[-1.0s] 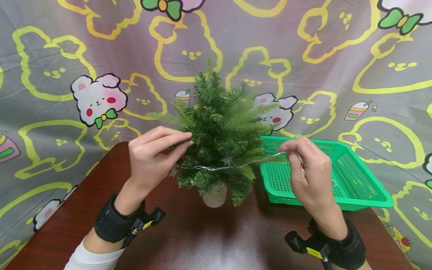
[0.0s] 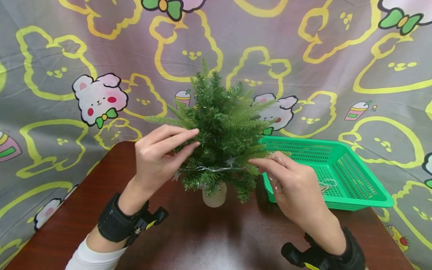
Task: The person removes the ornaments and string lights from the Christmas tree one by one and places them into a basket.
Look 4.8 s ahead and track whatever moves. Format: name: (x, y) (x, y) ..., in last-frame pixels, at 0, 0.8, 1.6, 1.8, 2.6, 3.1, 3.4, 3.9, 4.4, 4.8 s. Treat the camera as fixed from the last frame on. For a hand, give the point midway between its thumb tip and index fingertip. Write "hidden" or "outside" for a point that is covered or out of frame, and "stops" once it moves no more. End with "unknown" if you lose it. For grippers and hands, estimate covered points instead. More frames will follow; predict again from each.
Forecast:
star string lights: (267, 167) (255, 174) (257, 174) (258, 174) (265, 173) (273, 174) (282, 172) (280, 167) (278, 172) (277, 172)
left hand: (198, 136) (174, 118) (164, 118) (163, 120) (168, 131) (172, 142) (176, 146) (183, 150) (188, 153) (192, 155)
right hand: (259, 165) (243, 174) (244, 168) (246, 165) (252, 171) (260, 171) (266, 166) (269, 155) (264, 172) (258, 167)

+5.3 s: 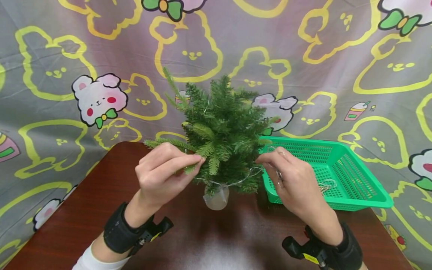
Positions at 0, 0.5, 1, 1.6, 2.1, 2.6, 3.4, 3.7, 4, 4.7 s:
star string lights: (273, 173) (273, 177) (274, 178) (273, 176) (276, 177) (279, 181) (284, 188) (284, 185) (278, 184) (271, 189)
left hand: (200, 158) (202, 154) (177, 146) (165, 136) (169, 145) (175, 151) (186, 163) (189, 164) (192, 166) (197, 169)
right hand: (259, 164) (259, 179) (261, 181) (259, 178) (259, 176) (263, 179) (269, 188) (274, 182) (270, 179) (262, 184)

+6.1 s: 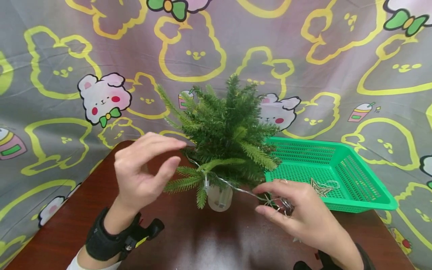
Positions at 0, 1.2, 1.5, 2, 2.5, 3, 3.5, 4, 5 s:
star string lights: (278, 204) (274, 198) (275, 201) (274, 201) (274, 201) (272, 199) (273, 201) (266, 199) (266, 197)
left hand: (180, 150) (172, 124) (171, 127) (173, 134) (177, 143) (184, 151) (190, 157) (195, 160) (158, 123)
right hand: (255, 202) (254, 198) (254, 202) (253, 197) (259, 194) (257, 194) (253, 198) (254, 184) (245, 185)

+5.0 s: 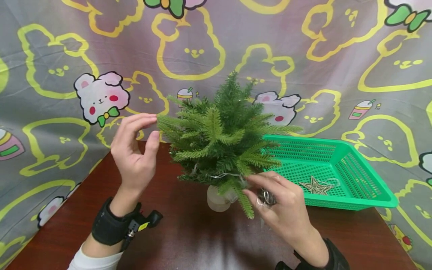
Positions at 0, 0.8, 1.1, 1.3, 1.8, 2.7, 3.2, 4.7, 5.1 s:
star string lights: (266, 197) (265, 194) (264, 193) (263, 195) (276, 190) (288, 195) (277, 199) (260, 204) (260, 204)
left hand: (156, 123) (165, 127) (167, 129) (167, 132) (167, 138) (175, 153) (184, 165) (175, 152) (162, 129)
right hand: (245, 185) (248, 186) (249, 184) (251, 184) (255, 178) (273, 177) (261, 191) (252, 195) (251, 195)

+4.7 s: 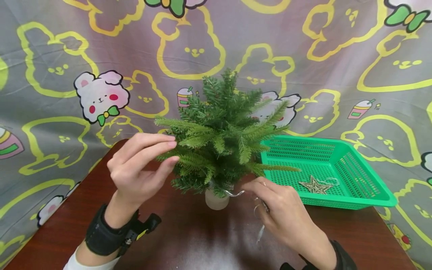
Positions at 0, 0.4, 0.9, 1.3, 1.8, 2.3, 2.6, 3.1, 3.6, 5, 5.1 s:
star string lights: (260, 202) (260, 203) (260, 203) (260, 200) (262, 197) (259, 194) (255, 199) (251, 206) (240, 202) (248, 196) (250, 194)
left hand: (175, 151) (162, 128) (164, 120) (165, 124) (173, 135) (184, 148) (187, 152) (193, 154) (172, 138) (166, 161) (166, 165)
right hand: (252, 194) (251, 194) (251, 193) (247, 200) (251, 185) (245, 182) (242, 194) (247, 194) (238, 197) (239, 189) (242, 189)

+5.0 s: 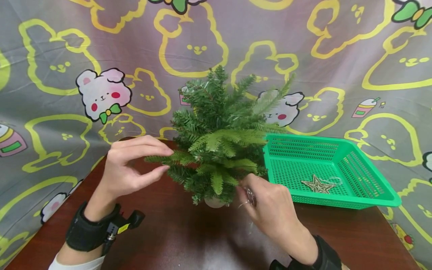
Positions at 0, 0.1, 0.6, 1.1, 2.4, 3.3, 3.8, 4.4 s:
star string lights: (250, 196) (252, 194) (260, 192) (265, 199) (250, 205) (240, 209) (251, 211) (259, 227)
left hand: (168, 161) (168, 165) (171, 178) (183, 180) (202, 186) (202, 186) (202, 184) (199, 183)
right hand: (241, 189) (244, 189) (253, 188) (250, 190) (247, 192) (235, 206) (242, 204) (253, 232)

